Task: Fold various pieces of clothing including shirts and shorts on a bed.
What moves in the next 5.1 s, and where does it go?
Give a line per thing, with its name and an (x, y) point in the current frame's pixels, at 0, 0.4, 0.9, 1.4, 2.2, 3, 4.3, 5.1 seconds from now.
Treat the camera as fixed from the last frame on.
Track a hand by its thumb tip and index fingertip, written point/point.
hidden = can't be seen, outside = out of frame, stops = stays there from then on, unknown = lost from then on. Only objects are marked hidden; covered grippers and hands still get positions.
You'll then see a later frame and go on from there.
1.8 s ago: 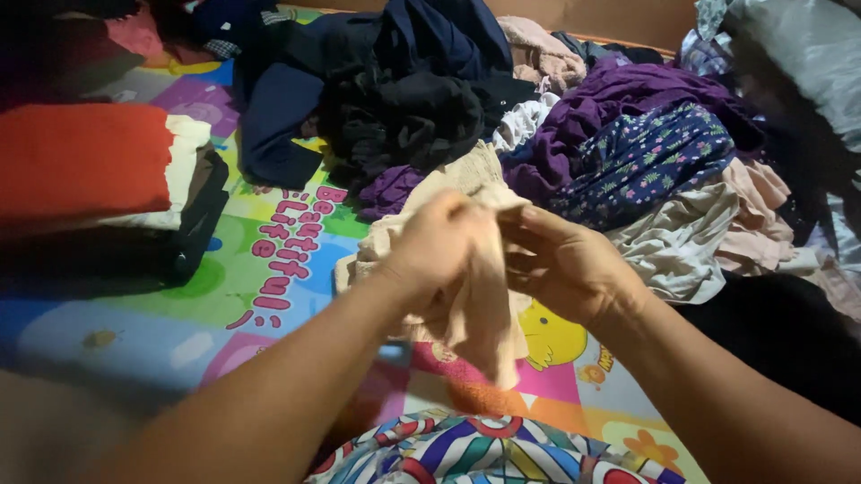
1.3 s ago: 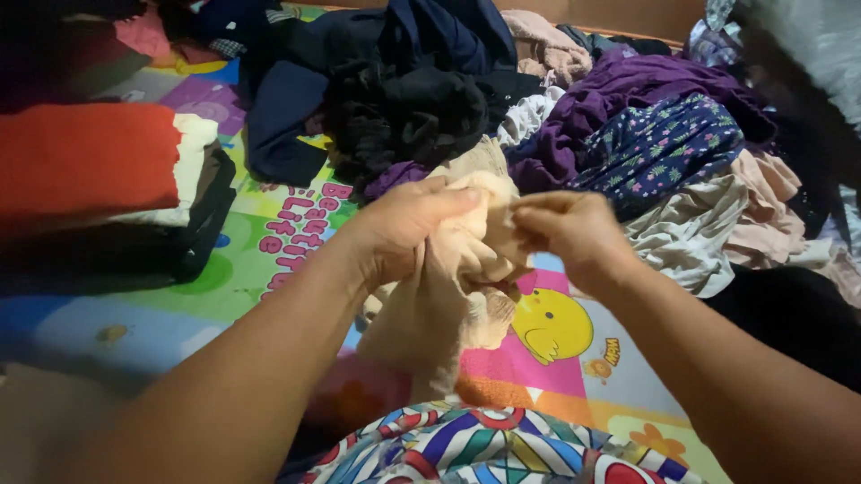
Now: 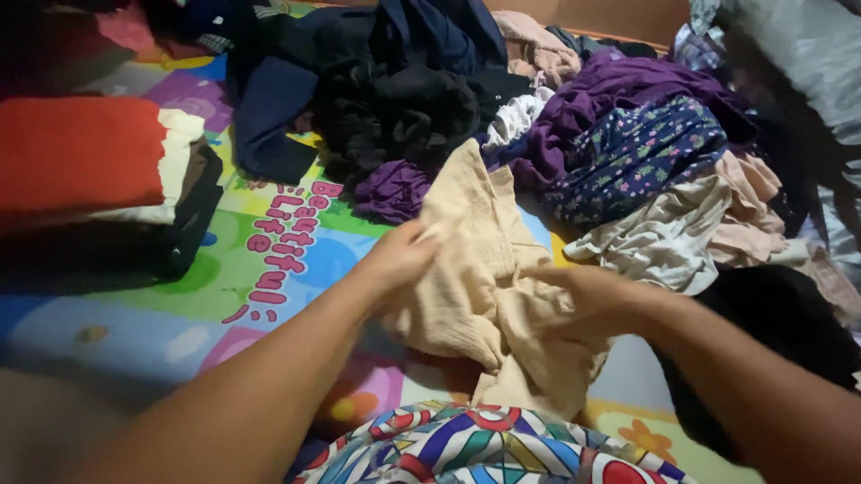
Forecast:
beige crinkled shirt: (487, 282) (502, 249) (573, 145) (472, 239) (471, 271) (445, 254) (454, 306) (414, 237)
left hand: (444, 239)/(451, 234) (430, 237)/(436, 186) (307, 79)/(310, 69) (363, 258)/(342, 224) (371, 266)/(373, 278) (327, 257)/(328, 262) (351, 235)/(332, 210) (374, 224)/(350, 191)
right hand: (545, 326)/(527, 278) (557, 163)/(511, 160) (790, 74)/(758, 63) (561, 283)/(563, 258) (526, 287)/(538, 280) (557, 281)/(555, 263) (562, 270)/(573, 251) (520, 268)/(518, 246)

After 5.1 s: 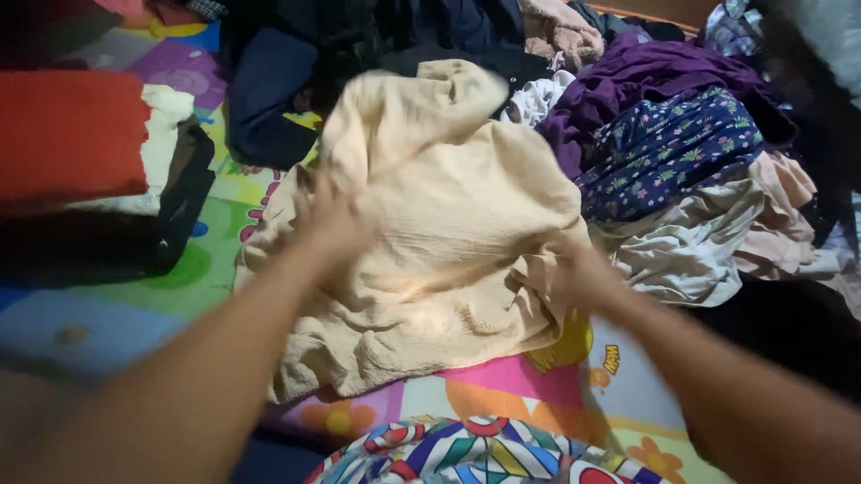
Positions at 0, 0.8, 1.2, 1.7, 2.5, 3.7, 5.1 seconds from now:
beige crinkled shirt: (424, 235) (427, 253) (427, 249) (427, 249) (429, 251) (594, 267) (594, 267)
plain navy garment: (276, 87) (276, 87) (276, 87) (276, 87) (276, 87) (285, 79) (480, 226)
black garment: (397, 60) (397, 60) (397, 60) (397, 60) (397, 60) (397, 60) (342, 137)
left hand: (381, 223)/(354, 183) (390, 286)/(382, 252) (386, 283)/(382, 249) (383, 281)/(384, 251) (380, 279)/(382, 247) (317, 124)/(322, 115) (402, 230)/(390, 241)
right hand: (541, 275)/(539, 249) (538, 330)/(543, 293) (539, 330)/(544, 294) (539, 330)/(544, 293) (536, 328)/(542, 291) (526, 302)/(535, 269) (560, 293)/(553, 282)

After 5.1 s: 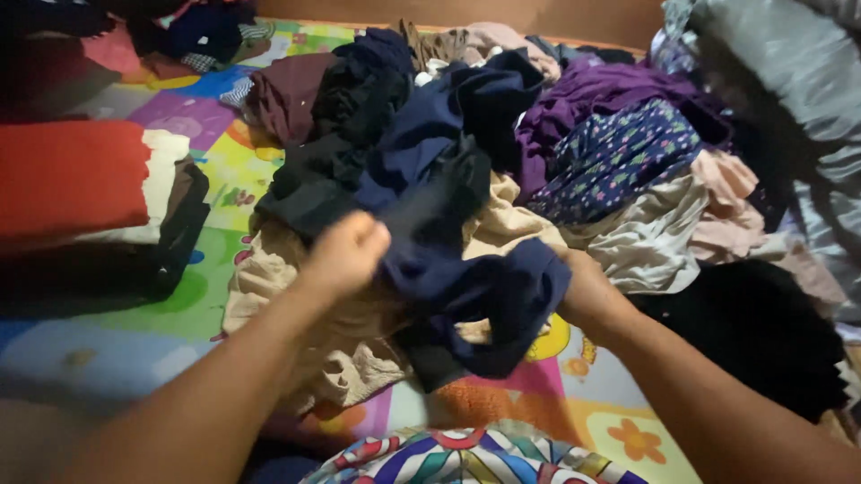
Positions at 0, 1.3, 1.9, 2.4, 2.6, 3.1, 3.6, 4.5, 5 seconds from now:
navy floral garment: (622, 161) (555, 189) (495, 236) (496, 269) stops
plain navy garment: (444, 215) (516, 106) stops
black garment: (330, 155) hidden (366, 108) stops
purple garment: (599, 101) (595, 125) (551, 160) (541, 174) (473, 222) (482, 221) (521, 196) (420, 268) (486, 189)
off-white garment: (646, 239) (645, 226) (654, 221) (640, 218) (640, 215) (646, 207) stops
gray garment: hidden hidden (615, 105) (615, 105) (615, 105) (615, 105) (564, 155) (609, 105) (609, 105)
slate blue garment: hidden hidden hidden hidden (579, 62) (579, 62) (579, 62) (568, 82) hidden
left hand: (384, 231)/(374, 243) (546, 169)/(552, 145) (492, 205)/(470, 200) (566, 167)/(564, 143) (528, 218)/(539, 206) (529, 221)/(530, 193) (549, 193)/(548, 173) (509, 231)/(503, 243) (531, 231)/(534, 201)
right hand: (521, 274)/(516, 267) (588, 243)/(588, 236) (591, 247)/(593, 237) (579, 244)/(592, 265) (577, 248)/(583, 247) (589, 126)/(589, 133) (563, 122)/(565, 122) (548, 185)/(548, 175) unknown

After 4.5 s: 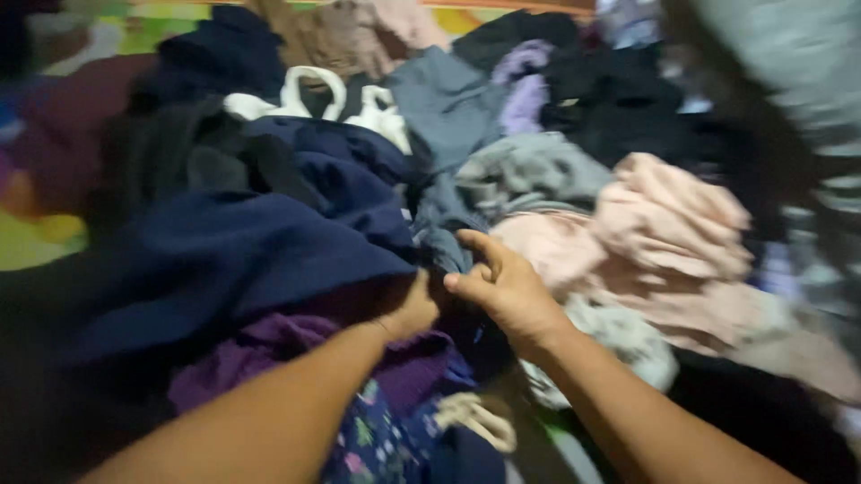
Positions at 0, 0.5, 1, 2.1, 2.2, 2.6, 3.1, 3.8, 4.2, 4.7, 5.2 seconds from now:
beige crinkled shirt: (474, 419) (474, 419) (474, 419) (474, 419) (474, 419) (474, 419) outside (321, 350) (240, 406) outside hidden
navy floral garment: (383, 437) (383, 437) (383, 437) outside (388, 467) (451, 474) (451, 474) (451, 474) (451, 474) (490, 350) hidden
plain navy garment: (256, 249) (256, 249) (256, 249) (242, 261) (288, 244) (269, 265) (324, 235) (371, 147) (301, 176) stops
black garment: (188, 161) (188, 161) (188, 161) (188, 161) (196, 190) (92, 270) (190, 235) (249, 178) (206, 170) stops
purple garment: (323, 363) (327, 347) (347, 345) (362, 351) (416, 309) (410, 334) (450, 305) (446, 198) (443, 295) stops
left hand: (443, 291)/(441, 300) (407, 416)/(416, 350) (367, 376)/(379, 356) (305, 390)/(254, 359) (344, 390)/(325, 331) (214, 409)/(196, 345) (349, 382)/(313, 320) (385, 272)/(367, 229) (324, 406)/(315, 344) outside/(324, 409) (387, 397)/(343, 276)

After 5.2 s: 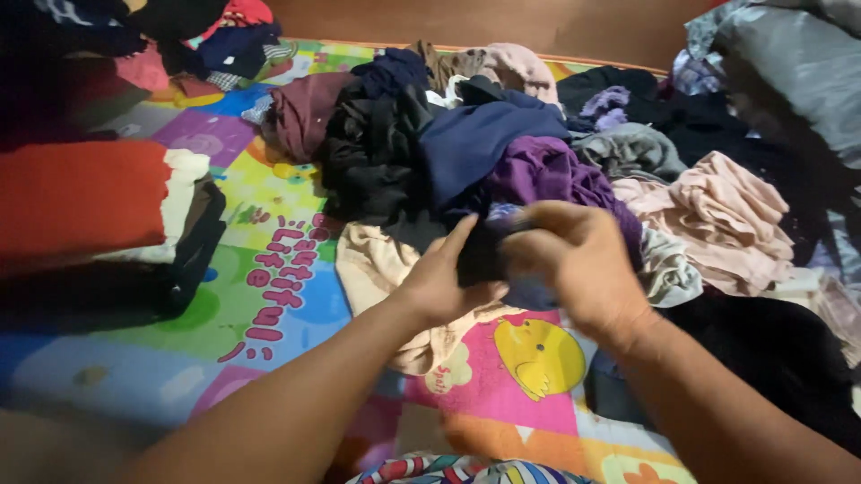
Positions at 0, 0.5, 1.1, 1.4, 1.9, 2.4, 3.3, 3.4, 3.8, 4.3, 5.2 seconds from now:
navy floral garment: (511, 235) (464, 147) (392, 139) (381, 300) (405, 273) (429, 221) (424, 254) (420, 261) (421, 248) (402, 297) (418, 201)
left hand: (493, 290)/(471, 214) (412, 98)/(433, 100) (196, 65)/(213, 86) (392, 321)/(371, 260) (423, 329)/(411, 291) (433, 257)/(422, 236) (407, 318)/(412, 287) (400, 307)/(397, 285) (414, 193)/(435, 197) (426, 276)/(423, 187) (172, 99)/(185, 88)
right hand: (518, 241)/(509, 233) (501, 282)/(533, 217) (619, 68)/(609, 84) (456, 342)/(445, 281) (479, 324)/(480, 281) (481, 264)/(484, 230) (495, 334)/(488, 307) (491, 337)/(485, 311) (454, 291)/(463, 243) (431, 253)/(429, 193) (598, 207)/(626, 188)

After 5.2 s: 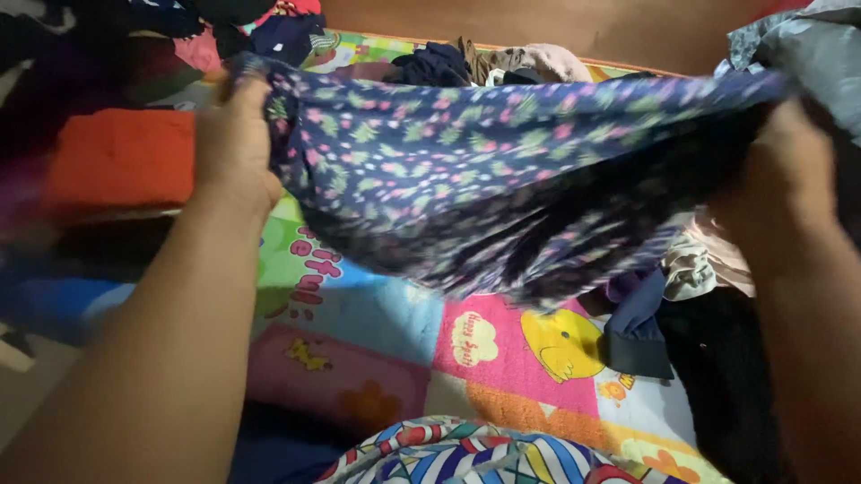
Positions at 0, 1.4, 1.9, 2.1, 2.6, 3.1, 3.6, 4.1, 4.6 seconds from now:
navy floral garment: (491, 175) (529, 278) (514, 274) (514, 270) (514, 286) (511, 291) (540, 297) (518, 292) (508, 271)
left hand: (253, 69)/(263, 61) (505, 304)/(506, 273) (507, 289)/(508, 267) (504, 284)/(507, 266) (404, 269)/(365, 245) (387, 229)/(384, 231) (351, 229)/(361, 227) (366, 215)/(393, 223) (350, 157)/(376, 160)
right hand: (647, 205)/(677, 187) (600, 320)/(600, 287) (602, 309)/(602, 286) (605, 308)/(605, 285) (601, 357)/(602, 327) (634, 337)/(626, 350) (769, 243)/(750, 232) (689, 298)/(672, 296) (701, 269)/(683, 281)

